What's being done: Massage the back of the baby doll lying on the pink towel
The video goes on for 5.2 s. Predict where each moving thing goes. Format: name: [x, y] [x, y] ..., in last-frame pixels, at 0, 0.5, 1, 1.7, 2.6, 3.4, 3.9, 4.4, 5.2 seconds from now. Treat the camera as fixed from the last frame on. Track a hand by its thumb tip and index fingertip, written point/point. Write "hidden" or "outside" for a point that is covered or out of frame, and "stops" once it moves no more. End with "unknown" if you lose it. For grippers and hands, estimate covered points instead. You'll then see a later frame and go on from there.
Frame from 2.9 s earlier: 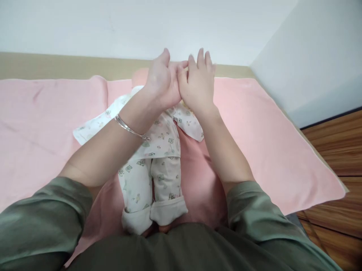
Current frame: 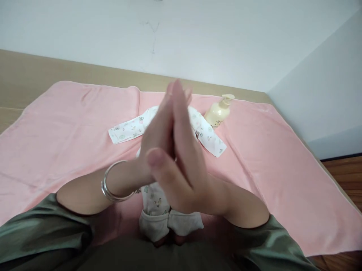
baby doll in white patterned pajamas: [161, 162] [170, 155] stops
right hand: [158, 128]/[160, 82] [163, 117]/[160, 108] [173, 119]/[173, 108] [169, 127]/[168, 112] [178, 123]/[177, 109] [176, 128]/[172, 112] [180, 118]/[174, 108] [171, 130]/[170, 114] [171, 125]/[169, 111]

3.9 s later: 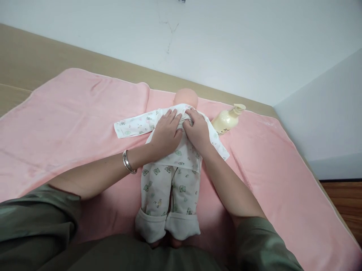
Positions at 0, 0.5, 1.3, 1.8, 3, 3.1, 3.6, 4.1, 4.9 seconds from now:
left hand: [179, 128]/[181, 114] [174, 118]/[177, 108] [174, 117]/[176, 108] [174, 115]/[177, 107] [176, 117]/[180, 109] [179, 122]/[181, 111] [173, 121]/[177, 107] [177, 126]/[183, 113] [175, 118]/[176, 108]
right hand: [188, 121]/[183, 110] [178, 132]/[179, 116] [178, 126]/[178, 113] [173, 133]/[177, 116] [181, 127]/[183, 115] [184, 123]/[185, 112] [175, 133]/[182, 119] [180, 130]/[184, 110] [183, 122]/[185, 108]

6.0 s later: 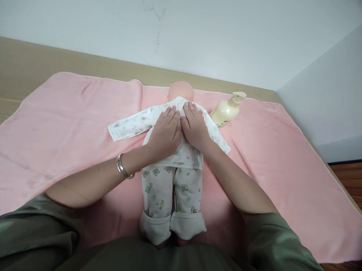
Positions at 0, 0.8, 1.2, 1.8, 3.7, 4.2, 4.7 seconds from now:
left hand: [178, 127]/[179, 112] [173, 119]/[173, 106] [169, 113]/[174, 104] [168, 113]/[173, 105] [199, 80]/[213, 86] [215, 74]/[232, 86] [170, 75]/[195, 82]
right hand: [183, 116]/[183, 104] [177, 124]/[181, 109] [176, 120]/[177, 106] [175, 123]/[171, 109] unknown

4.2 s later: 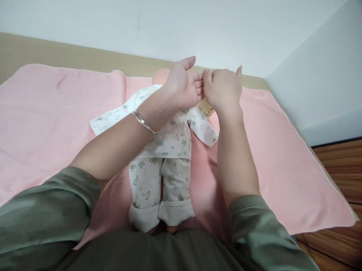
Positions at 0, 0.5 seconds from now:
left hand: [196, 57]/[214, 69] [145, 57]/[174, 66]

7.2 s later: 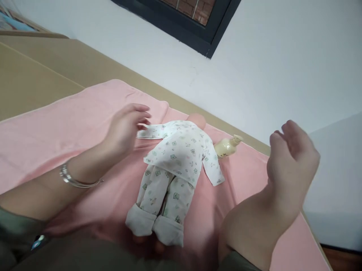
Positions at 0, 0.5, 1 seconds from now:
left hand: [147, 116]/[147, 110] [227, 116]/[230, 124] [223, 118]/[228, 129]
right hand: [272, 139]/[287, 122] [253, 150]/[263, 138] [233, 142]/[229, 140]

